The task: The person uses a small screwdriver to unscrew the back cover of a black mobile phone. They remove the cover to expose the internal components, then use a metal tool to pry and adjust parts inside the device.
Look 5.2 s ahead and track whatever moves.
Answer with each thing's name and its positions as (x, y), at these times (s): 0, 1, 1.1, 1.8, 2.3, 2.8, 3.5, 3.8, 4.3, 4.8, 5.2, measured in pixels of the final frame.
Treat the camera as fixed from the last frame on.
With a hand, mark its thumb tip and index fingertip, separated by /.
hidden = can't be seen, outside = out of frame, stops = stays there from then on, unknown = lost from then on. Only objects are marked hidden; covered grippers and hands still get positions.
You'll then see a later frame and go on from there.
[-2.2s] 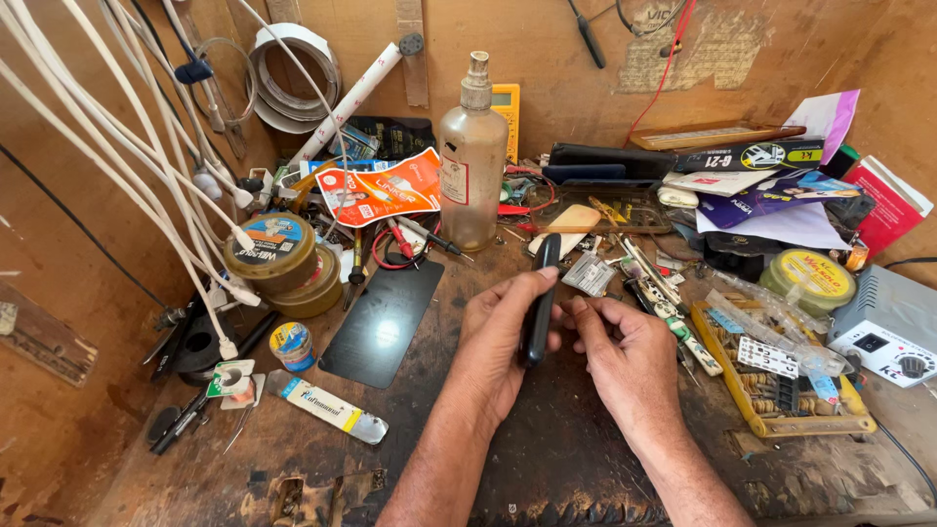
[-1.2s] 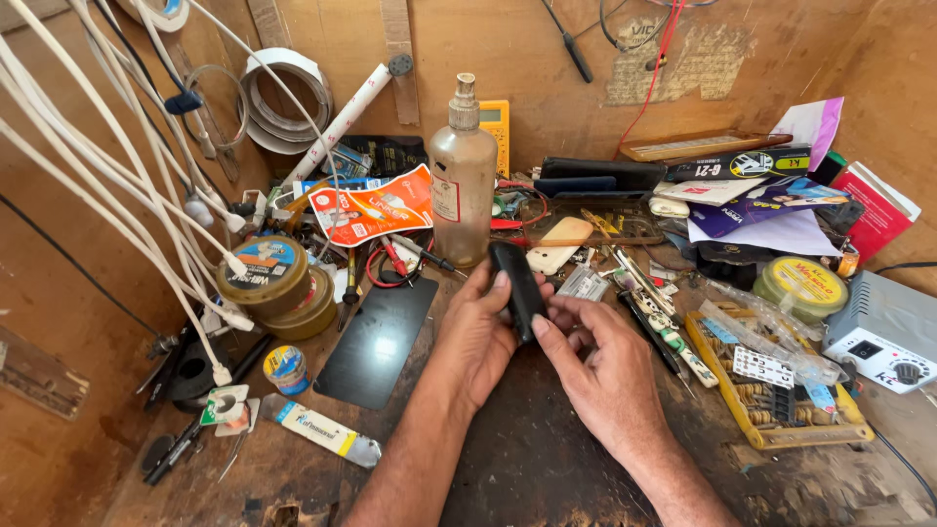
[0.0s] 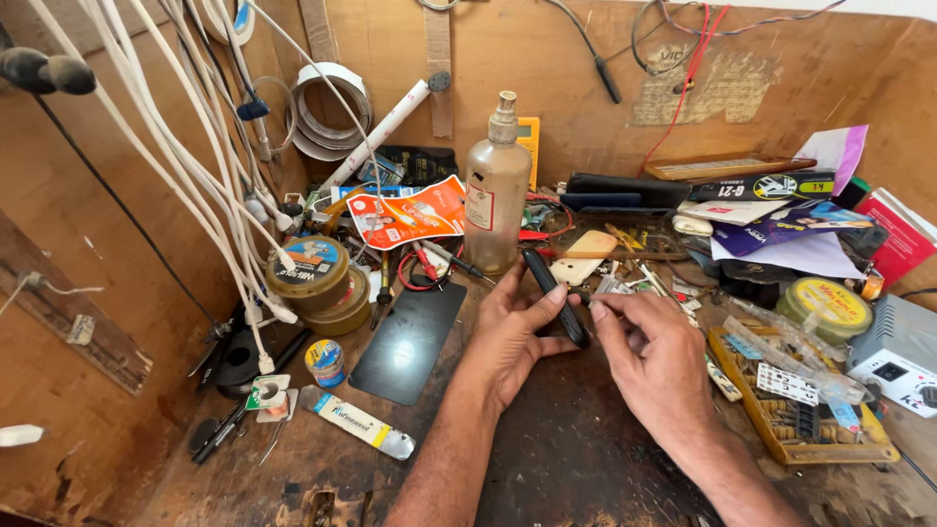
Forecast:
black mobile phone: (556, 297) (556, 295) (559, 295) (561, 304) (561, 307) (550, 320) (548, 319) (548, 319) (545, 318) (542, 316) (545, 310)
black phone back cover: (561, 296) (562, 295) (564, 295) (568, 302) (579, 298) (608, 305) (607, 298) stops
black phone battery: hidden hidden hidden hidden hidden (556, 331) (556, 335) (557, 335) (563, 332) (612, 298) (616, 310)
left hand: (561, 290)/(546, 253) (567, 296)/(532, 253) (569, 295)/(533, 253) (570, 296)/(538, 262) (564, 301)/(560, 272) (527, 281)/(547, 274) (525, 280)/(540, 249) (526, 281)/(541, 248) (522, 277)/(539, 247) stops
right hand: (598, 316)/(596, 304) (585, 341)/(583, 320) (588, 340)/(582, 320) (595, 346)/(578, 308) (602, 345)/(574, 290) (638, 350)/(634, 337) (587, 322)/(565, 304) (584, 323)/(566, 308) (568, 327)/(574, 308) (620, 295)/(621, 279) (610, 335)/(607, 286)

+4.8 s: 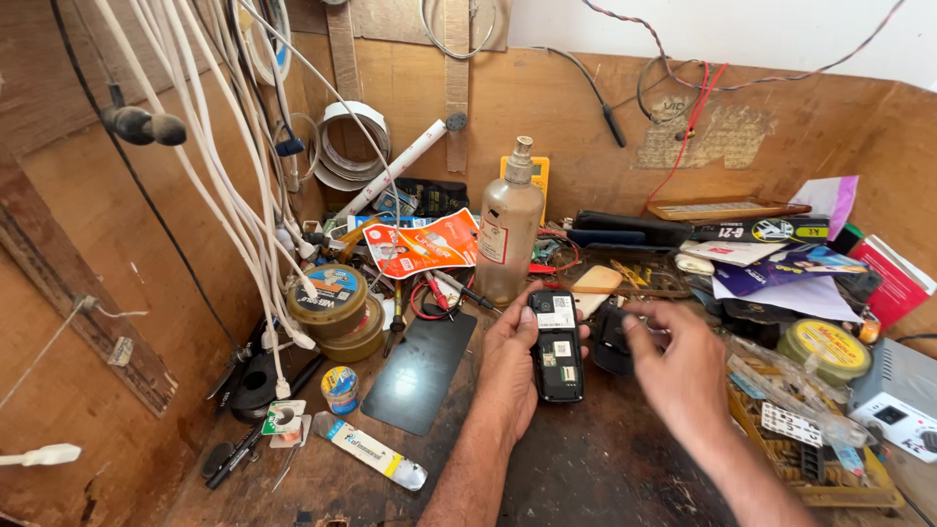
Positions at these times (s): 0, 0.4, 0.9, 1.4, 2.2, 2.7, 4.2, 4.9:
black mobile phone: (556, 346) (560, 341) (538, 352) (546, 355) (547, 354) (547, 354) (539, 316) (568, 300)
black phone battery: (619, 329) (623, 341) hidden hidden (632, 308) stops
small black screwdriver: (701, 388) (701, 388) (701, 388) (701, 388) (701, 388) (701, 388) (613, 275) (647, 289)
left hand: (529, 307)/(542, 281) (532, 305)/(545, 277) (518, 318)/(497, 292) (526, 333)/(518, 303) (503, 345)/(509, 310) (565, 345)/(521, 306) (553, 344)/(518, 296) (574, 328)/(540, 303)
right hand: (629, 327)/(630, 312) (619, 366)/(616, 319) (578, 366)/(606, 323) (591, 362)/(610, 331) (687, 381)/(711, 361) (669, 380)/(703, 373) (584, 341)/(600, 329) (611, 319)/(619, 320)

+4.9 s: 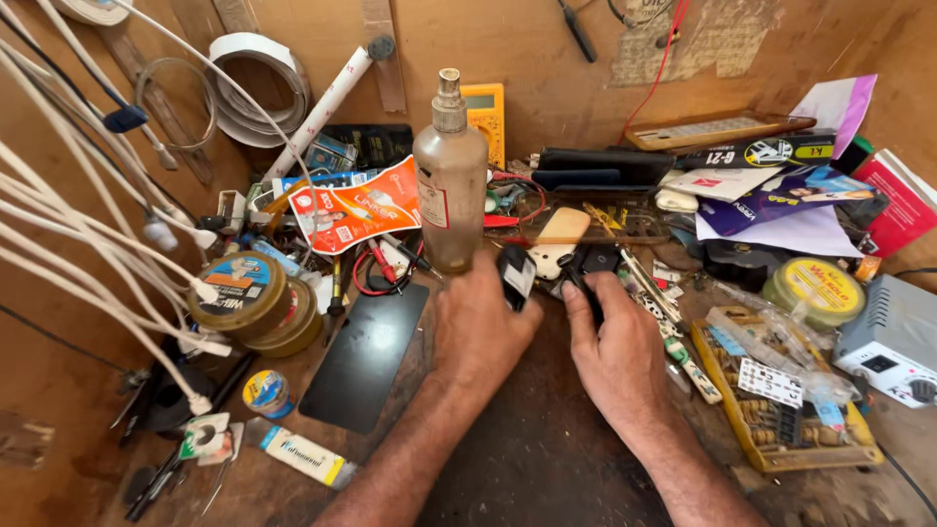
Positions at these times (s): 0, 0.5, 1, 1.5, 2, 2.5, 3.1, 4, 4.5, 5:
black mobile phone: (515, 278) (516, 305) (513, 308) (508, 296) (506, 291) (498, 293) (498, 294) (507, 291) (512, 278) (499, 289)
small black screwdriver: (584, 293) (618, 283) (612, 301) (612, 297) (600, 293) (556, 318) (516, 331) (539, 311) stops
left hand: (531, 302)/(492, 275) (499, 256)/(525, 263) (492, 266)/(519, 248) (486, 258)/(517, 248) (484, 256)/(516, 238) (477, 259)/(510, 249) (478, 257)/(511, 246) (481, 261)/(506, 256) stops
right hand: (570, 290)/(582, 288) (615, 277)/(604, 291) (610, 292)/(604, 304) (623, 272)/(603, 276) (617, 284)/(628, 265) (549, 324)/(595, 270) (504, 343)/(535, 289) (513, 327)/(552, 268) (505, 335)/(542, 278) (525, 328)/(552, 265)

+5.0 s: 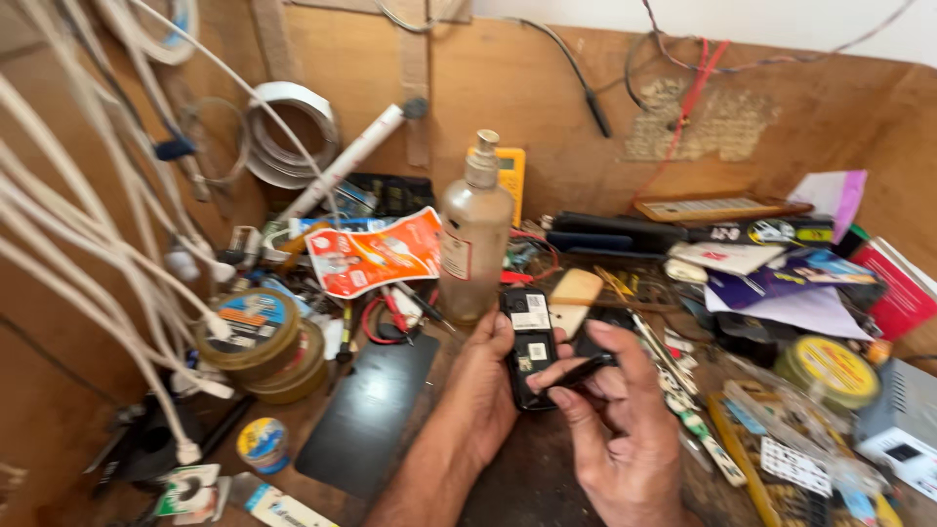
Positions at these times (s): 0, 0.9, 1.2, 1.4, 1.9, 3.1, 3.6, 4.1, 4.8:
small black screwdriver: (577, 373) (574, 358) (570, 360) (563, 377) (562, 379) (639, 377) (618, 386) (615, 392) (627, 389)
right hand: (557, 392)/(591, 329) (558, 379)/(581, 319) (567, 377)/(582, 317) (572, 368)/(579, 318) (569, 378)/(579, 324) (626, 384)/(681, 328) (602, 388)/(644, 342) (603, 397)/(645, 340) (608, 395)/(651, 342)

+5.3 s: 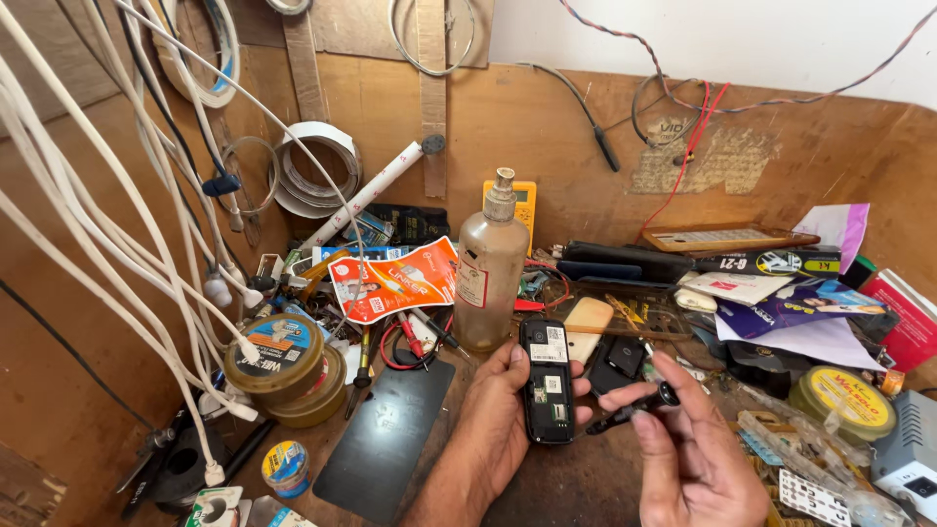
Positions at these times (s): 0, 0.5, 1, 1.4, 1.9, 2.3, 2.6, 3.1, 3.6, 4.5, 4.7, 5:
black mobile phone: (548, 381) (548, 380) (548, 382) (551, 383) (546, 381) (582, 364) (573, 363) (538, 351) (552, 362) (552, 373) stops
small black screwdriver: (631, 408) (623, 403) (625, 399) (626, 398) (670, 401) (657, 403) (659, 404) (658, 390) (621, 437) (613, 426) (621, 434) (622, 441)
left hand: (516, 345)/(549, 341) (517, 343)/(552, 342) (521, 343)/(552, 338) (521, 346)/(554, 340) (514, 342)/(551, 340) (601, 384)/(576, 313) (591, 376)/(579, 326) (516, 326)/(551, 316) (546, 341)/(560, 336) (560, 353)/(554, 330) (562, 354)/(532, 323) (565, 353)/(523, 319)
right hand: (638, 405)/(668, 353) (612, 408)/(643, 356) (633, 400)/(661, 342) (626, 399)/(660, 338) (670, 401)/(722, 345) (655, 405)/(705, 353) (657, 405)/(708, 352) (643, 404)/(663, 363) (579, 433)/(588, 417) (587, 423)/(593, 410) (592, 421)/(591, 402) (594, 431)/(600, 412)

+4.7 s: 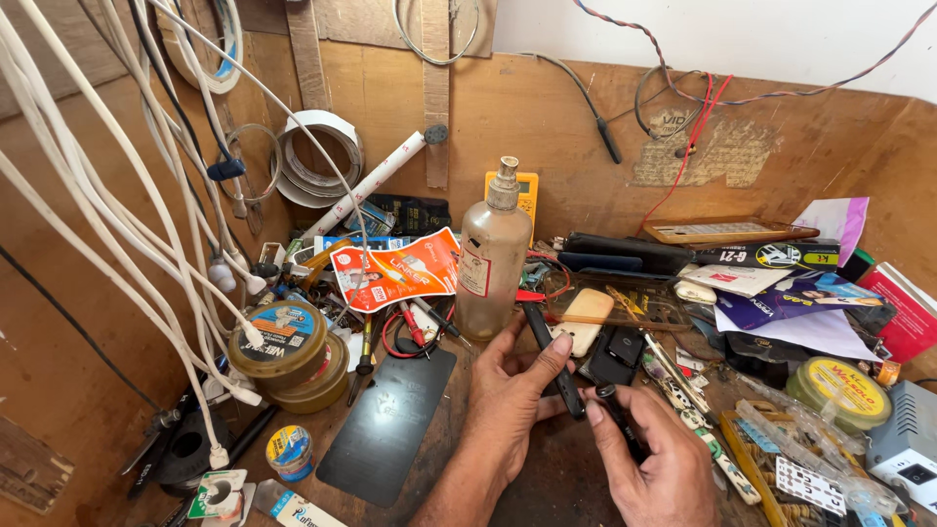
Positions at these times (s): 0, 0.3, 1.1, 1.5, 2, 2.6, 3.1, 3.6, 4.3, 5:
black mobile phone: (553, 360) (552, 360) (551, 360) (546, 358) (545, 362) (546, 361) (545, 363) (546, 362) (564, 332) (547, 335)
small black screwdriver: (621, 422) (622, 429) (612, 423) (651, 378) (624, 392) (618, 394) (605, 393) (599, 378) (646, 394) (657, 389)
left hand: (563, 343)/(533, 313) (566, 342)/(523, 310) (569, 344)/(524, 311) (522, 329)/(547, 317) (516, 332)/(547, 318) (518, 330)/(548, 317) (519, 329)/(550, 318) (521, 331)/(551, 317) (589, 363)/(547, 284) (555, 336)/(552, 311)
right hand: (592, 409)/(591, 390) (594, 419)/(600, 400) (594, 416)/(602, 397) (641, 391)/(632, 365) (615, 394)/(676, 345) (606, 398)/(664, 354) (594, 406)/(639, 343) (593, 390)/(639, 324) (650, 387)/(695, 333) (654, 387)/(700, 333)

